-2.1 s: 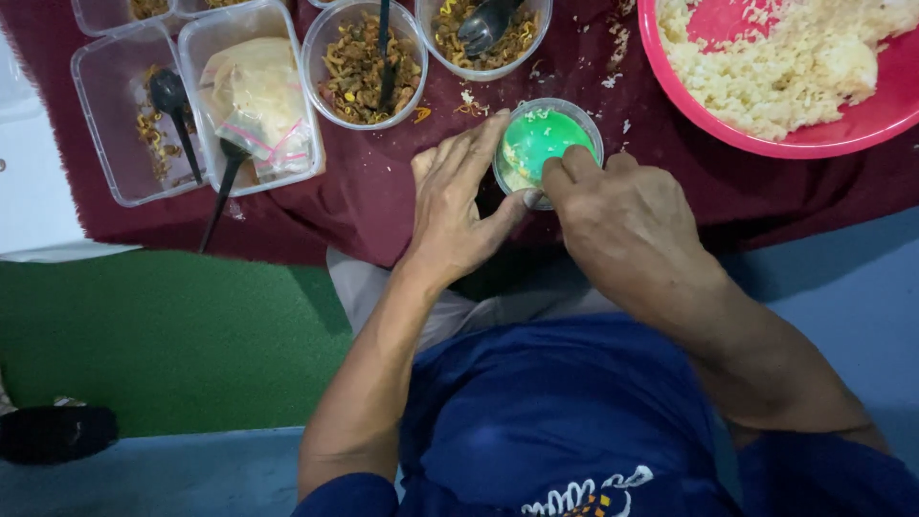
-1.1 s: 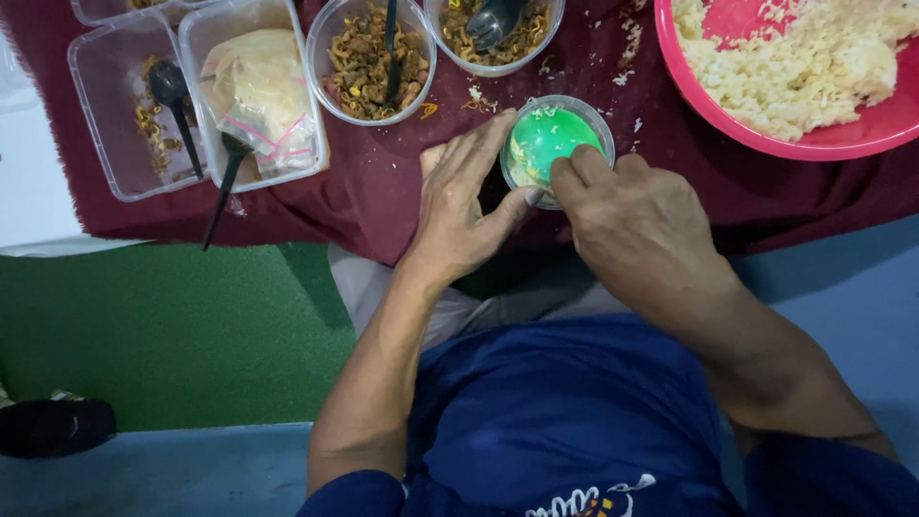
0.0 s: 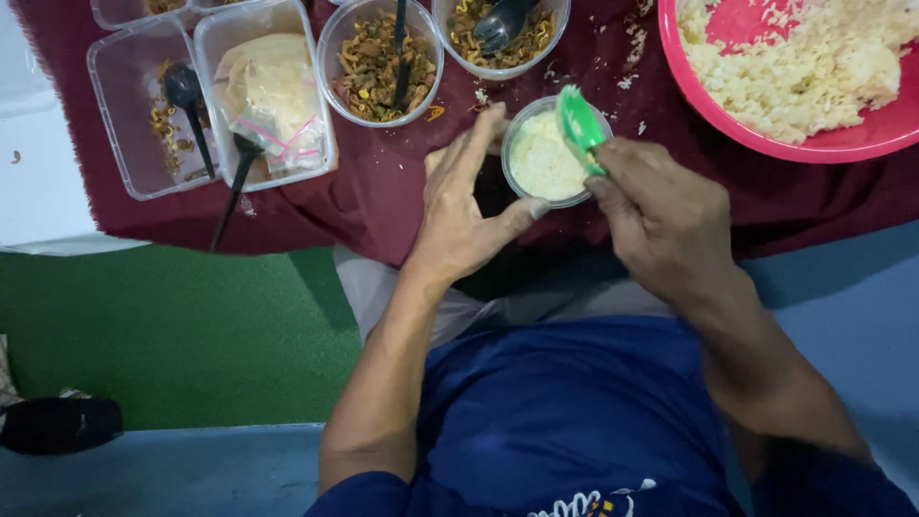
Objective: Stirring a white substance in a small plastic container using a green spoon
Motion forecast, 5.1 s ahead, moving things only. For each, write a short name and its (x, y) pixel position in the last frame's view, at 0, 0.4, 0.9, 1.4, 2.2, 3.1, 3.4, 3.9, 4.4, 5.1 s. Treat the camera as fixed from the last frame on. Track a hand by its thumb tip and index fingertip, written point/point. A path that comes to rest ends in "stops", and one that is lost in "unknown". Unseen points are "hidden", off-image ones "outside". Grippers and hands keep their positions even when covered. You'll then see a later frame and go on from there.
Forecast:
green plastic spoon: (582, 128) (594, 75) (568, 138) (567, 134) (564, 133) (571, 121) (587, 141) (614, 98) (602, 108) (569, 130)
small round clear plastic container of white rice: (554, 152) (562, 149) (564, 148) (564, 144) (564, 143) (561, 144) (567, 148) (565, 131) (563, 144) (564, 141)
left hand: (546, 206)/(498, 107) (540, 192)/(492, 106) (530, 176)/(509, 113) (526, 176)/(513, 119) (530, 179)/(515, 121) (532, 180)/(499, 106) (523, 178)/(511, 113) (533, 182)/(494, 106) (543, 189)/(493, 104) (558, 197)/(512, 104)
right hand: (596, 178)/(598, 151) (604, 121)/(605, 99) (601, 195)/(585, 167) (590, 187)/(583, 182) (604, 185)/(588, 188) (592, 163)/(578, 149) (598, 193)/(599, 163) (620, 147)/(625, 120) (609, 154)/(613, 131) (595, 175)/(591, 168)

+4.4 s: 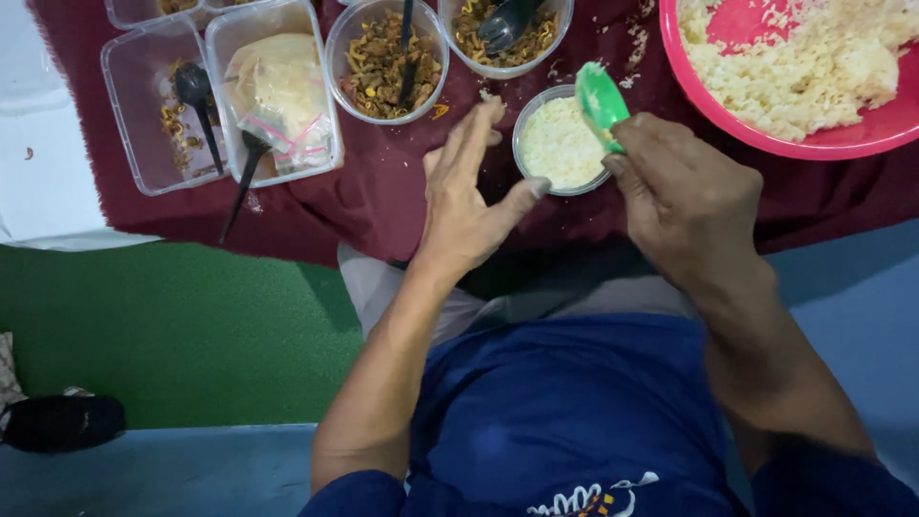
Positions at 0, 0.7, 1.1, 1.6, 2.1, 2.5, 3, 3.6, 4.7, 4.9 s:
green plastic spoon: (605, 105) (572, 127) (570, 128) (566, 127) (565, 126) (564, 126) (584, 123) (601, 105) (574, 135) (577, 125)
left hand: (546, 186)/(497, 102) (561, 193)/(516, 102) (555, 191)/(521, 106) (555, 190)/(520, 105) (549, 186)/(521, 108) (547, 180)/(522, 107) (548, 189)/(506, 96) (544, 190)/(512, 118) (539, 178)/(513, 107) (542, 180)/(513, 109)
right hand: (611, 150)/(616, 128) (597, 172)/(593, 164) (605, 177)/(593, 169) (607, 176)/(605, 173) (619, 172)/(594, 160) (618, 169)/(585, 151) (598, 167)/(592, 152) (609, 152)/(607, 133) (611, 180)/(584, 169) (613, 181)/(595, 151)

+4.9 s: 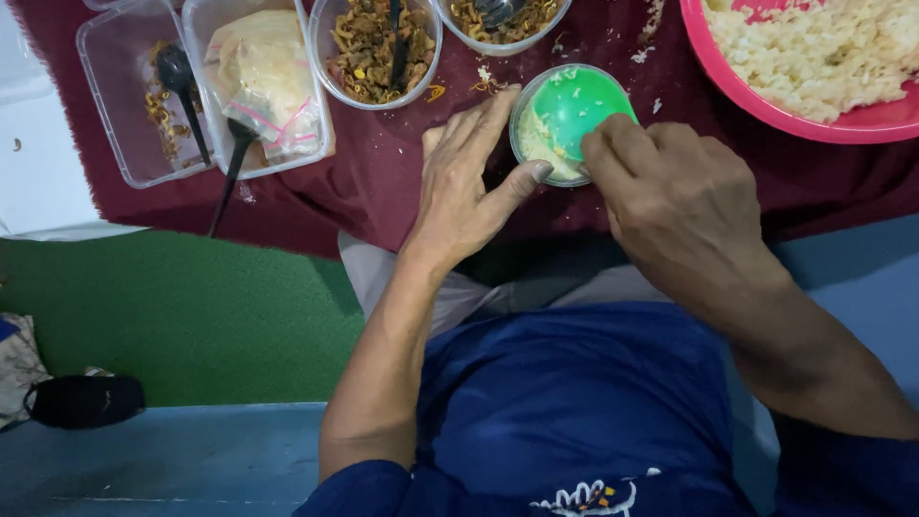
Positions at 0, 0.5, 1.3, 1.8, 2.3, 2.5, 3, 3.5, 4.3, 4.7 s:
green plastic spoon: (584, 106) (575, 110) (570, 110) (582, 108) (595, 100) (603, 82) (597, 64) (568, 111) stops
left hand: (545, 167)/(515, 88) (545, 168)/(519, 92) (547, 168)/(519, 95) (535, 157)/(513, 85) (499, 162)/(490, 83) (505, 157)/(488, 88) (506, 159)/(470, 82) (550, 170)/(506, 85) (550, 177)/(514, 93) (552, 177)/(511, 92)
right hand: (623, 167)/(604, 135) (611, 175)/(595, 151) (616, 159)/(596, 146) (625, 145)/(593, 133) (609, 159)/(608, 131) (613, 132)/(613, 112) (615, 122)/(614, 95) (609, 155)/(588, 152) (608, 171)/(601, 163) (605, 164)/(602, 152)

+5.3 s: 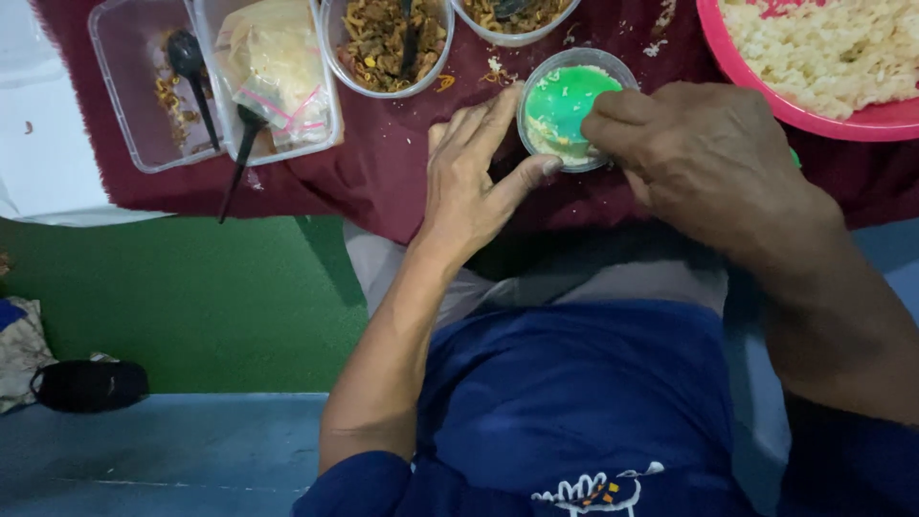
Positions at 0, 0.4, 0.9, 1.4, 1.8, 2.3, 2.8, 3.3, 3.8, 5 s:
green plastic spoon: (572, 101) (567, 105) (613, 80) (625, 72) (584, 115) (580, 110) (576, 113) (572, 111) (557, 102) (580, 118)
small round clear plastic container of white rice: (577, 111) (575, 114) (576, 114) (580, 118) (573, 125) (579, 122) (580, 122) (577, 120) (566, 132) (571, 128)
left hand: (553, 161)/(520, 86) (559, 170)/(516, 80) (555, 179)/(526, 91) (555, 182)/(510, 76) (566, 187)/(511, 77) (571, 182)/(532, 84) (565, 178)/(532, 87) (559, 171)/(527, 83) (553, 174)/(510, 76) (562, 184)/(521, 85)
right hand: (629, 144)/(609, 133) (628, 154)/(587, 130) (628, 131)/(624, 107) (629, 128)/(633, 100) (611, 165)/(591, 148) (613, 167)/(599, 146) (619, 169)/(610, 159) (623, 156)/(595, 134) (604, 138)/(579, 123) (598, 166)/(597, 145)

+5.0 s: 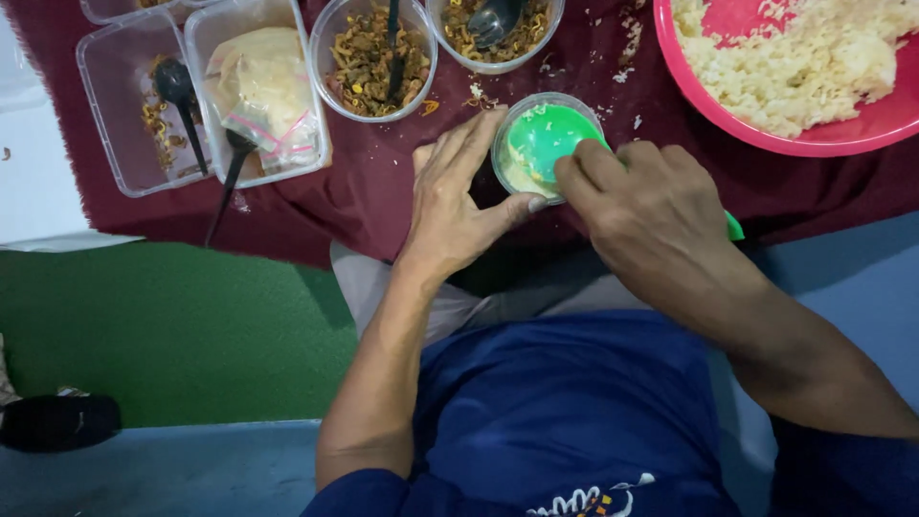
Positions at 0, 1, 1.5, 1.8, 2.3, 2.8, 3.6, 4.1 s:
left hand: (543, 201)/(501, 109) (541, 197)/(506, 112) (536, 190)/(500, 110) (539, 196)/(494, 101) (539, 199)/(500, 115) (525, 180)/(508, 120) (534, 189)/(481, 98) (533, 194)/(496, 111)
right hand: (576, 183)/(574, 164) (587, 183)/(573, 177) (596, 173)/(572, 153) (603, 183)/(571, 157) (588, 167)/(571, 152) (587, 154)/(572, 147) (597, 160)/(588, 151) (582, 172)/(591, 158)

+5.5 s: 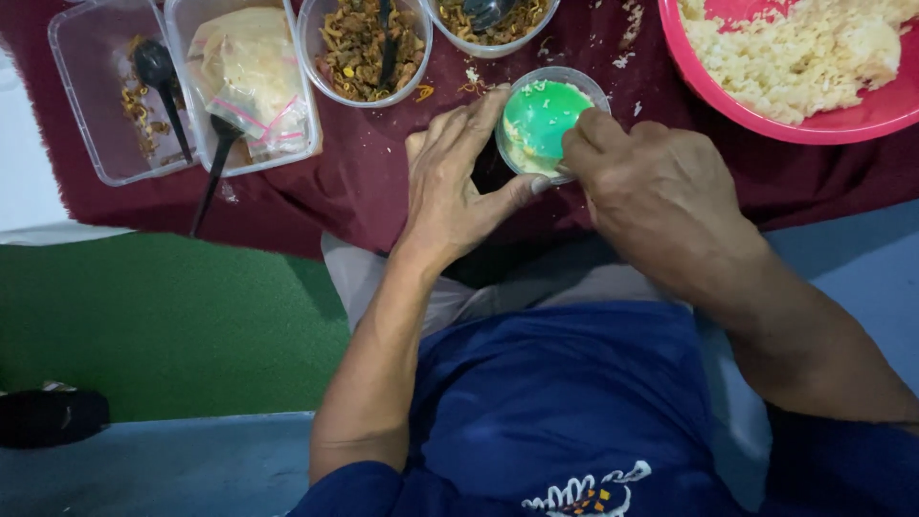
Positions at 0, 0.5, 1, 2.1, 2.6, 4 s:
right hand: (606, 167)/(589, 160) (597, 160)/(598, 166) (603, 150)/(579, 129) (596, 161)/(578, 141) (613, 172)/(597, 156) (597, 149)/(583, 140)

